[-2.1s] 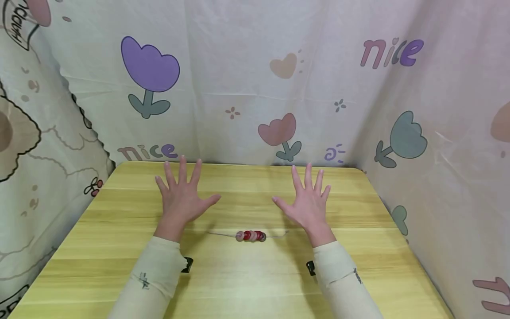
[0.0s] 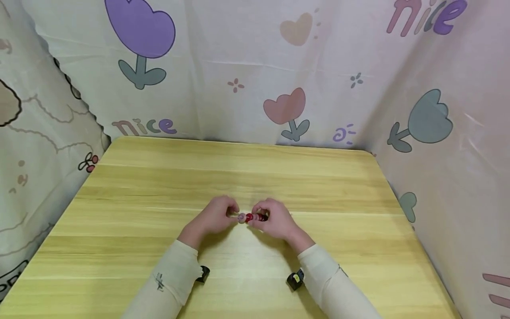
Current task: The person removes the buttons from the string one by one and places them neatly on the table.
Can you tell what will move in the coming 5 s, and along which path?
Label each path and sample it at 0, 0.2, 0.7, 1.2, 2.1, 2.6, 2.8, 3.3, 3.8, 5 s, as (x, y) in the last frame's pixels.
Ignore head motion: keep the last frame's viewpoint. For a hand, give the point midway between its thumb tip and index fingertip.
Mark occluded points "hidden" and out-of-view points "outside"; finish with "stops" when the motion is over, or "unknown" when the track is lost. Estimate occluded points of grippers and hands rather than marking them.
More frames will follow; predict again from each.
pale pink button: (241, 218) (242, 219) (242, 219) (240, 219) (253, 211) (255, 211) (254, 209) (247, 208) (238, 208) (217, 207)
red button: (249, 217) (249, 218) (247, 220) (244, 220) (259, 210) stops
left hand: (233, 220) (234, 223) (233, 222) (231, 218) (247, 212) (252, 214) (250, 213) (244, 212) (235, 211) (213, 210)
right hand: (245, 222) (246, 223) (245, 222) (241, 223) (255, 216) stops

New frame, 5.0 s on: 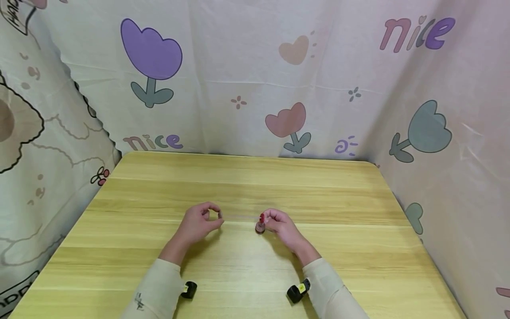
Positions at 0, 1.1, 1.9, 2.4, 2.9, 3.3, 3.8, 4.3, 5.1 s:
pale pink button: (220, 216) (210, 226) hidden hidden hidden hidden (208, 227) stops
left hand: (216, 219) (206, 230) (209, 224) (224, 218) (237, 219) (246, 220) (251, 222) (251, 221) (250, 217)

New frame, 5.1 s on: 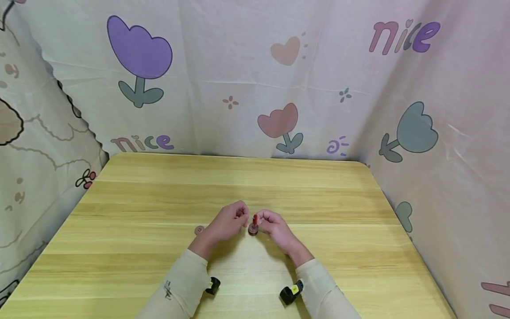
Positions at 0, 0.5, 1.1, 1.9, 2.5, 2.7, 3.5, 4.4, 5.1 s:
red button: (255, 220) (254, 219) (252, 217) (241, 217) (232, 216) (229, 216) (214, 214) (193, 217) (186, 225)
left hand: (242, 219) (250, 223) (248, 224) (236, 223) (226, 222) (223, 222) (208, 220) (187, 224) (180, 231)

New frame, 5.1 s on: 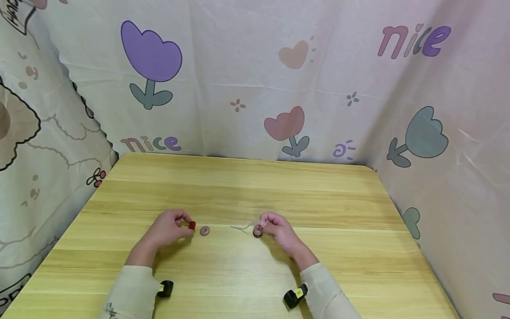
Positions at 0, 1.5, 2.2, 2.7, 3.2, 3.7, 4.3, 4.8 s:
left hand: (186, 230) (192, 226) (213, 218) (228, 217) (245, 225) (249, 224) (233, 208) (217, 199)

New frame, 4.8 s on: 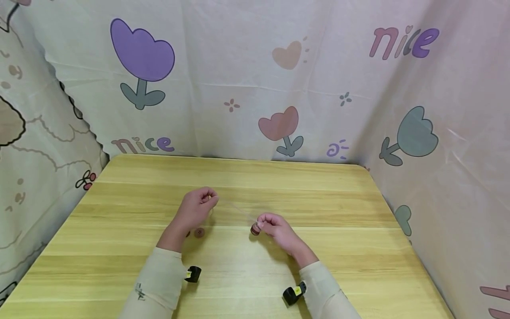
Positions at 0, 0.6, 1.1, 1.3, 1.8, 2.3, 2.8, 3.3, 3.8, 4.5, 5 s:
left hand: (212, 201) (207, 199) (205, 200) (205, 201) (208, 201) (209, 201) (213, 202) (240, 221) (245, 225) (251, 225) (255, 230)

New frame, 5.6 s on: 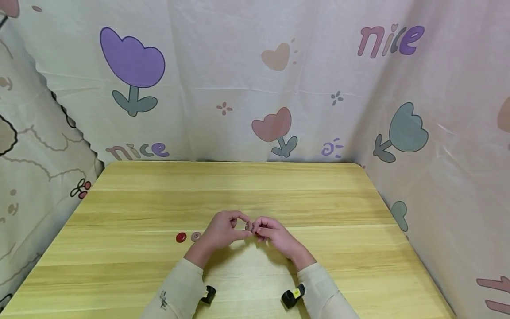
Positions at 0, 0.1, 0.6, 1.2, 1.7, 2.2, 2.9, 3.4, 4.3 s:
pale pink button: (248, 227) (247, 227) (241, 225) (229, 221) (220, 218) (211, 216) (200, 214) (191, 213) (178, 213)
left hand: (247, 231) (246, 231) (239, 231) (226, 226) (215, 223) (208, 220) (194, 217) (186, 216) (172, 215)

